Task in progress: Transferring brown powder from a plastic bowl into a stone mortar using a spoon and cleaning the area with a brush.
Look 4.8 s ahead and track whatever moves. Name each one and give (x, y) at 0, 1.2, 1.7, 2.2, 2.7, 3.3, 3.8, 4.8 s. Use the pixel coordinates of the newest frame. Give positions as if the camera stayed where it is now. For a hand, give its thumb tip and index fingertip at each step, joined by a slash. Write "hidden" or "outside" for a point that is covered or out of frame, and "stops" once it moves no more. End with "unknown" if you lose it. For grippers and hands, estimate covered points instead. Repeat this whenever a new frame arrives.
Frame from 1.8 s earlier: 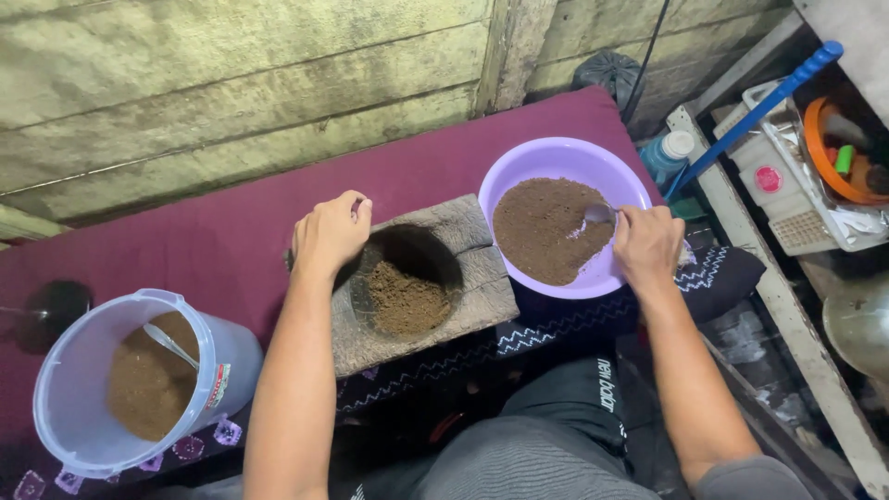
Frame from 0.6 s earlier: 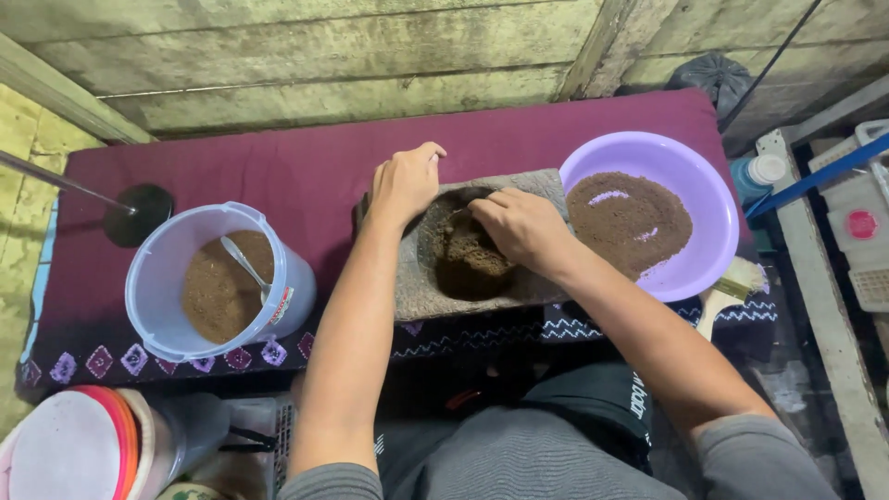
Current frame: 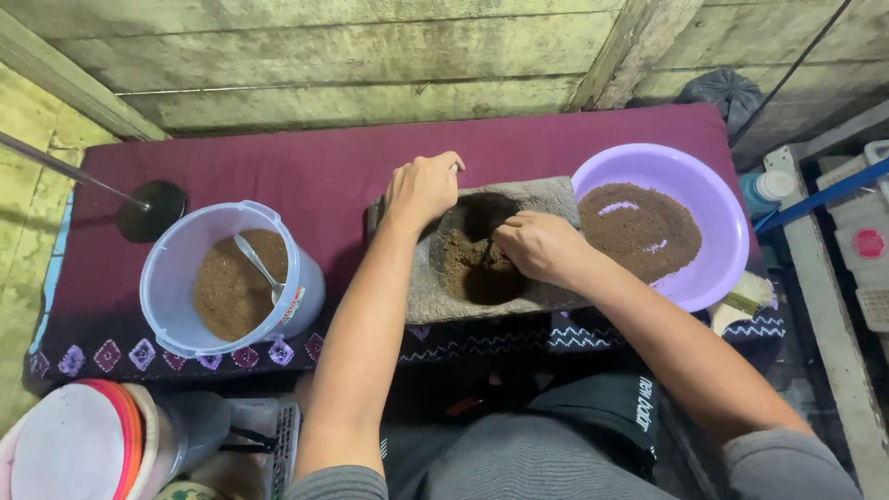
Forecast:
metal spoon: (492, 247) (520, 194) (642, 176) (723, 234) (699, 236) (702, 240) (710, 229) (655, 222)
left hand: (452, 169)/(462, 172) (433, 196)/(469, 181) (522, 170)/(583, 154) (621, 192)/(610, 176) (615, 183)/(606, 179) (615, 182)/(605, 184) (612, 179)/(599, 188) (450, 169)/(436, 196)
right hand: (501, 243)/(507, 244) (541, 164)/(533, 175) (687, 141)/(671, 155) (744, 253)/(737, 245) (725, 230)/(722, 235) (732, 240)/(733, 243) (723, 241)/(721, 238) (667, 219)/(663, 219)

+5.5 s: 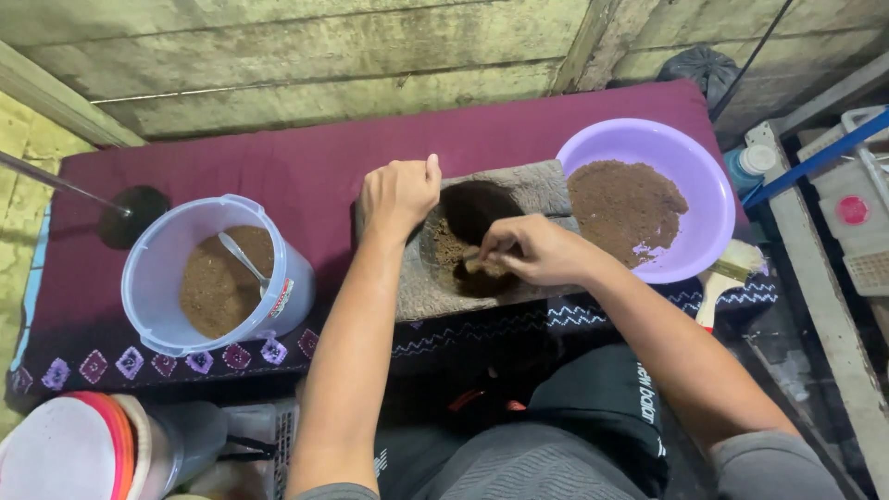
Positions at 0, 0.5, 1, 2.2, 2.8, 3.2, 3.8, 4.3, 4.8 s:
metal spoon: (482, 258) (469, 263) (490, 240) (464, 231) (503, 236) (494, 222) (487, 193) (595, 147) (721, 162)
left hand: (433, 161)/(427, 191) (433, 162)/(427, 191) (431, 163)/(426, 192) (432, 164)/(424, 192) (431, 156)/(425, 182) (419, 152)/(430, 152) (399, 214)/(451, 182) (473, 168)/(537, 136) (638, 101)/(642, 117)
right hand: (489, 258)/(485, 259) (482, 260)/(473, 268) (500, 241)/(493, 253) (478, 237)/(474, 236) (496, 220)/(501, 231) (505, 189)/(505, 205) (502, 143)/(506, 174) (631, 90)/(620, 132) (766, 132)/(749, 150)

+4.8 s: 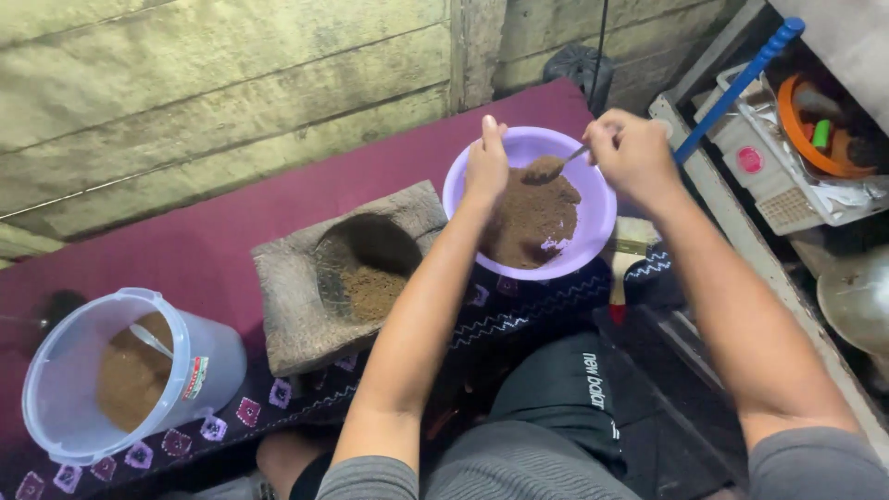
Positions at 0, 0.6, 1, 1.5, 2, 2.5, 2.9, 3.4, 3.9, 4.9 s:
metal spoon: (567, 158) (560, 197) (568, 200) (542, 242) (523, 187) (451, 225) (342, 290) (351, 278) (379, 318) (378, 273)
left hand: (488, 118)/(506, 128) (438, 230)/(439, 207) (420, 296)/(391, 266) (423, 291)/(393, 265) (317, 220)/(301, 207) (307, 213)/(310, 242) (306, 226)/(306, 248) stops
right hand: (592, 126)/(586, 143) (577, 186)/(573, 185) (585, 193)/(583, 195) (557, 229)/(553, 228) (532, 183)/(529, 183) (460, 224)/(447, 222) (359, 278)/(349, 289) (346, 269)/(345, 266) (384, 299)/(385, 315) (389, 275)/(382, 264)

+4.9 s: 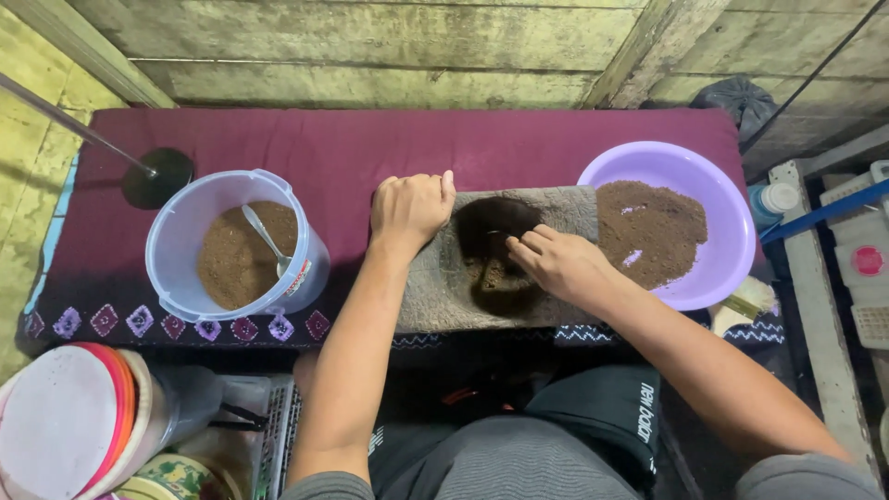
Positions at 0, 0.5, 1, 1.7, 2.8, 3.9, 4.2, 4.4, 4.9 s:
metal spoon: (506, 250) (530, 270) (531, 259) (525, 207) (730, 189) (710, 231) (593, 247) (508, 284) (506, 269)
left hand: (449, 179)/(434, 198) (450, 169)/(433, 195) (453, 159)/(439, 185) (440, 198)/(478, 183) (614, 151)/(630, 149) (556, 170)/(559, 166) (471, 188)/(448, 187) (477, 196)/(448, 193) (476, 201)/(447, 199)
right hand: (516, 255)/(514, 242) (540, 265)/(538, 269) (541, 232)/(539, 249) (563, 161)/(550, 184) (802, 161)/(773, 178) (756, 263)/(744, 248) (641, 277)/(623, 254) (532, 282)/(525, 281) (549, 264)/(554, 273)

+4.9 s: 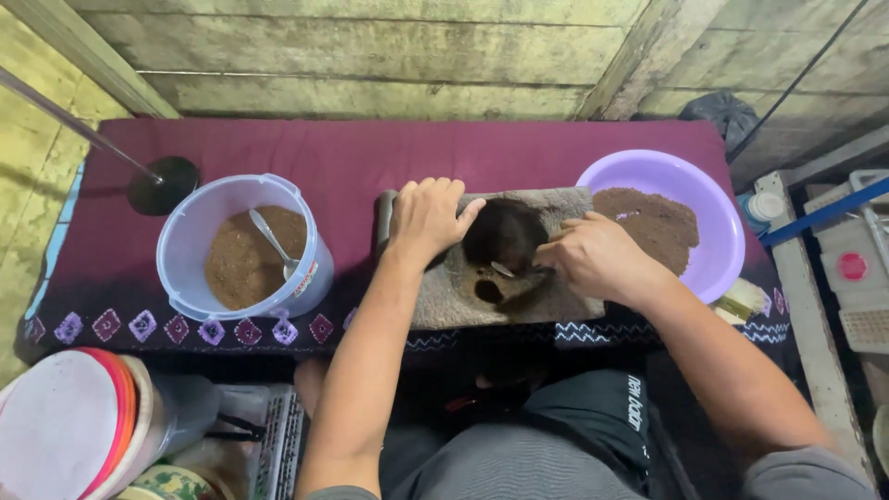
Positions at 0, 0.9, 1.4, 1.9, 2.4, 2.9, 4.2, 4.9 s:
metal spoon: (511, 269) (588, 209) (568, 235) (555, 224) (535, 268) (491, 267) (493, 279) (497, 265)
right hand: (553, 264)/(557, 273) (622, 223)/(612, 229) (604, 209)/(597, 217) (583, 216)/(582, 202) (558, 257)/(570, 264) (518, 275)/(524, 272) (528, 272)/(537, 284) (518, 262)/(524, 263)

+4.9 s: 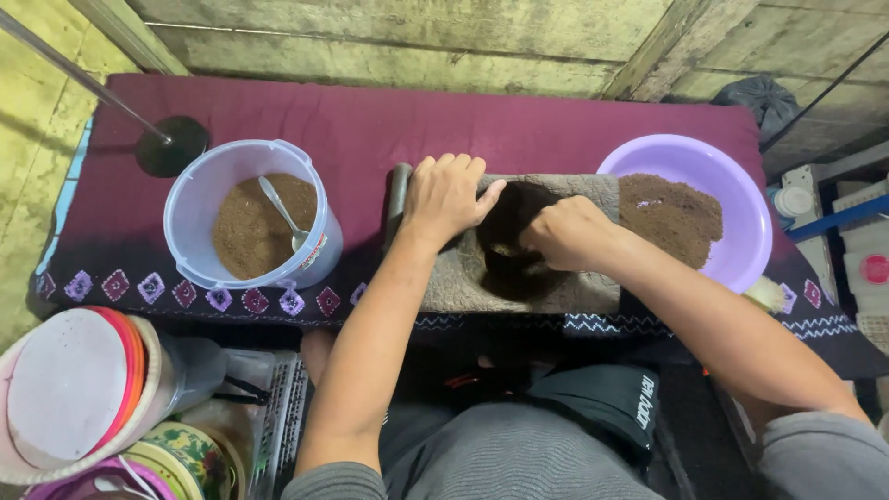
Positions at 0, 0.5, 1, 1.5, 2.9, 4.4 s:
metal spoon: (511, 250) (524, 200) (527, 256) (539, 261) (560, 205) (687, 250)
left hand: (502, 186)/(473, 180) (503, 181)/(474, 176) (502, 180)/(473, 174) (502, 168)/(474, 165) (465, 190)/(515, 176) (664, 179)/(697, 186)
right hand: (532, 249)/(539, 250) (541, 221)/(534, 209) (538, 245)/(550, 248) (555, 267)/(565, 261) (589, 185)/(582, 188) (713, 252)/(694, 248)

